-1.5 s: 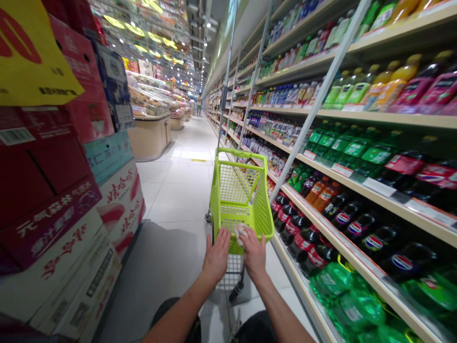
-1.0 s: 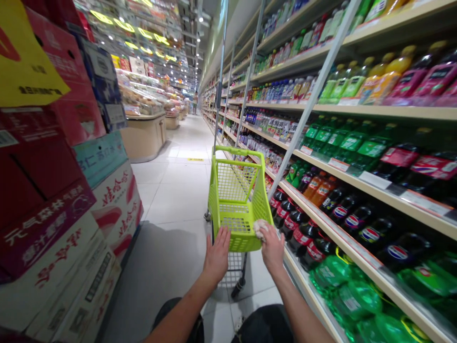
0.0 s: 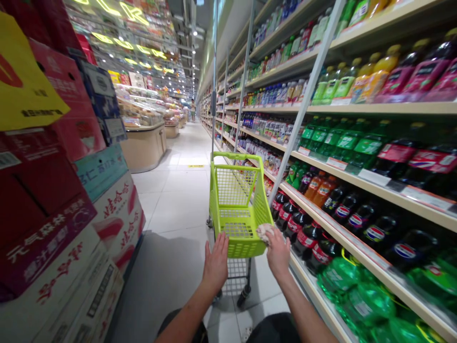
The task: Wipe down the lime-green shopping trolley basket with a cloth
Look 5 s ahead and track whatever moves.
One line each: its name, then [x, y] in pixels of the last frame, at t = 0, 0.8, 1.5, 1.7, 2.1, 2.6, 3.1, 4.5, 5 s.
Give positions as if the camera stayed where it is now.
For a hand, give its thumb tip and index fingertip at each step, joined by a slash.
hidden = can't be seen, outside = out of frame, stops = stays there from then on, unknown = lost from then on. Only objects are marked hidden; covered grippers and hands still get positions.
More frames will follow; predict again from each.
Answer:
small white cloth: [265, 232] [241, 230] [219, 229] [253, 240] [225, 233] [219, 228] [228, 231] [215, 228] [216, 231]

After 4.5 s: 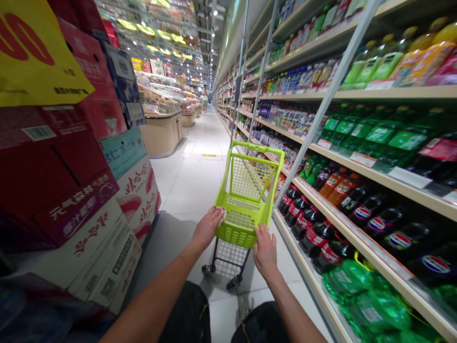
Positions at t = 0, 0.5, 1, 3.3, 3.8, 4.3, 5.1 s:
lime-green shopping trolley: [246, 200] [246, 201] [248, 202] hidden [234, 208] [232, 208] [234, 203]
small white cloth: [222, 213] [223, 217] [256, 234] [223, 200] [229, 203] [227, 195] [232, 200]
left hand: [224, 223]/[230, 216] [222, 216]/[226, 215] [254, 242]/[259, 236] [220, 208]/[225, 201] [218, 208]/[226, 202] [218, 207]/[230, 200] [213, 210]/[221, 197]
right hand: [260, 245]/[253, 228] [252, 245]/[249, 228] [275, 239]/[272, 228] unknown

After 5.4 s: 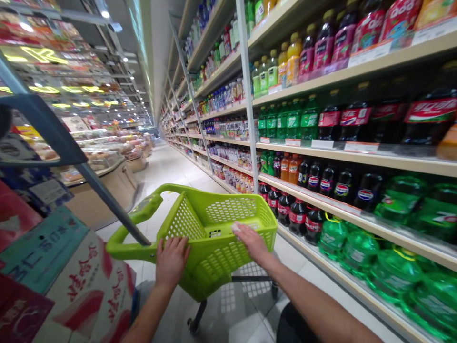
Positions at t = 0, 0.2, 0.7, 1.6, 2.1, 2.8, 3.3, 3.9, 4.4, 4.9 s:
lime-green shopping trolley: [207, 236] [208, 237] [212, 237] [213, 237] [213, 237] [215, 237] [217, 237] [223, 238] stops
small white cloth: [237, 229] [269, 219] [276, 215] [263, 220] [258, 220] [250, 219] [262, 219] [263, 221] [254, 227] [249, 223]
left hand: [190, 244]/[189, 239] [195, 242]/[194, 239] [202, 245]/[201, 237] [205, 247]/[207, 237] [206, 247]/[207, 237] [208, 248]/[209, 237] [209, 249]/[211, 237] [214, 248]/[215, 235] [211, 250]/[218, 235] [170, 257]/[160, 240]
right hand: [245, 238]/[236, 231] [271, 231]/[259, 221] [276, 225]/[266, 215] [265, 227]/[257, 217] unknown

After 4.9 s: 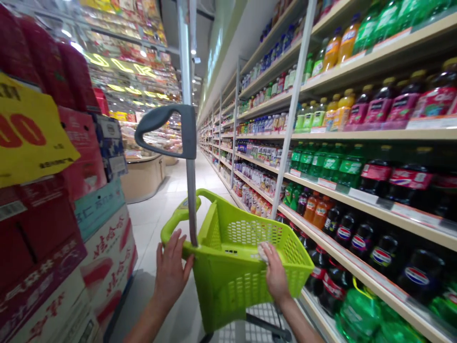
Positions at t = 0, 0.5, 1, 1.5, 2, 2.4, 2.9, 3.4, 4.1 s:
lime-green shopping trolley: [239, 257] [236, 258] [238, 263] [233, 268] [236, 267] [237, 267] [239, 257] [240, 253] [237, 253]
small white cloth: [264, 252] [197, 262] [200, 275] [185, 182] [179, 206] [184, 221] [194, 272] [213, 278] [229, 254]
left hand: [189, 253]/[187, 234] [176, 256]/[192, 238] [199, 280]/[203, 282] [177, 236]/[179, 226] [184, 251]/[190, 235] [186, 252]/[188, 232] [181, 255]/[191, 232] [181, 255]/[194, 238] [200, 269]/[210, 248]
right hand: [273, 267]/[264, 246] [199, 282]/[187, 271] [207, 286]/[200, 271] [195, 202]/[176, 186] [192, 224]/[172, 217] [193, 231]/[177, 225] [203, 286]/[189, 278] [217, 288]/[205, 280] [233, 280]/[223, 267]

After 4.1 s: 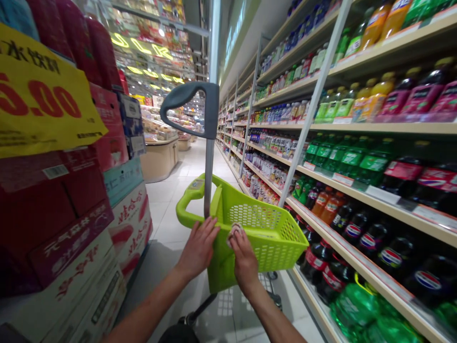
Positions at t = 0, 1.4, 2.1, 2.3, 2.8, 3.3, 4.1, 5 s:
small white cloth: [235, 234] [272, 246] [284, 259] [287, 247] [297, 256] [296, 271] [274, 256] [247, 262]
left hand: [208, 243]/[218, 226] [248, 253]/[254, 238] [255, 258]/[263, 243] [260, 258]/[265, 243] [260, 260]/[266, 245] [259, 261]/[265, 244] [243, 253]/[249, 236] [221, 273]/[228, 256]
right hand: [236, 257]/[228, 244] [277, 267]/[267, 249] [288, 274]/[279, 256] [292, 267]/[283, 249] [300, 270]/[291, 254] [302, 277]/[293, 264] [278, 272]/[271, 257] [253, 272]/[245, 255]

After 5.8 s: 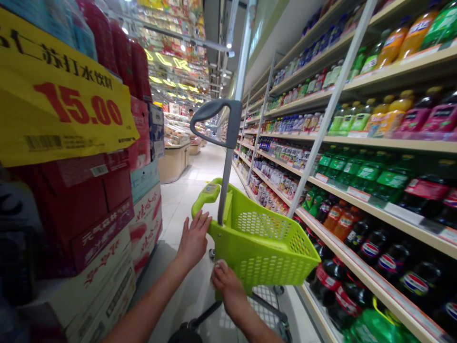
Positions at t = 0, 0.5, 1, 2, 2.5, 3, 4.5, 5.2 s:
lime-green shopping trolley: [257, 242] [260, 242] [255, 241] [251, 240] [250, 239] [249, 236] [252, 243] [258, 244]
small white cloth: [219, 269] [231, 257] [259, 243] [282, 269] [292, 275] [305, 263] [227, 168] [221, 218]
left hand: [199, 236]/[212, 219] [204, 238]/[214, 219] [218, 250]/[225, 230] [248, 259]/[255, 244] [252, 261]/[261, 247] [256, 264]/[267, 248] [206, 226]/[211, 215] [209, 228]/[213, 217]
right hand: [215, 277]/[208, 272] [234, 265]/[225, 255] [264, 263]/[255, 247] [289, 282]/[277, 265] [298, 285]/[289, 267] [312, 281]/[303, 262] [236, 186]/[224, 179] [228, 225]/[219, 218]

